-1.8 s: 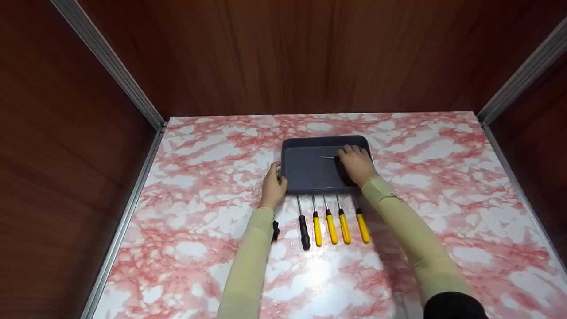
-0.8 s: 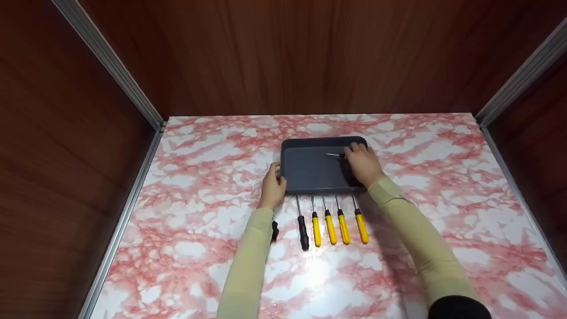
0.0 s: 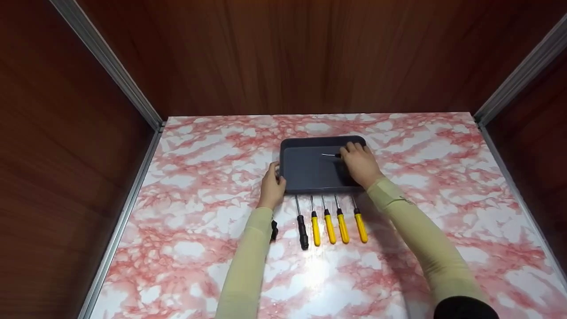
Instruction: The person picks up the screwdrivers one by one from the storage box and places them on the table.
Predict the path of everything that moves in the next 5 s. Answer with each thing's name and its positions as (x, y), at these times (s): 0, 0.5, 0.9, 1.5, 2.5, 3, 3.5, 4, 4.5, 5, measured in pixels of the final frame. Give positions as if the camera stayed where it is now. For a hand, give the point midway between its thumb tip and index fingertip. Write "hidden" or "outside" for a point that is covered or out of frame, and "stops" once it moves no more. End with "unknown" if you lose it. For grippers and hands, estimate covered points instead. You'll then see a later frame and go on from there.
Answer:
yellow-handled screwdriver: (342, 156) (342, 157) (342, 160) (343, 161) (347, 165) (349, 166) (353, 169) (356, 172) (359, 175) (363, 178)
right hand: (349, 153) (349, 155) (350, 157) (354, 160) (360, 164) (363, 167) (364, 173) (367, 175) (368, 178) (372, 178)

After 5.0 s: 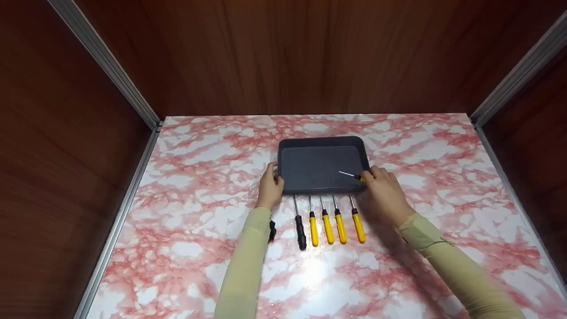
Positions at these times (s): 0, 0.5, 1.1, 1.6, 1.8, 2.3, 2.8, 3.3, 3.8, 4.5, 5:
yellow-handled screwdriver: (361, 178) (367, 180) (371, 184) (371, 191) (372, 193) (372, 201) (374, 207) (376, 210) stops
right hand: (370, 179) (373, 181) (376, 188) (380, 192) (380, 193) (378, 202) (378, 207) stops

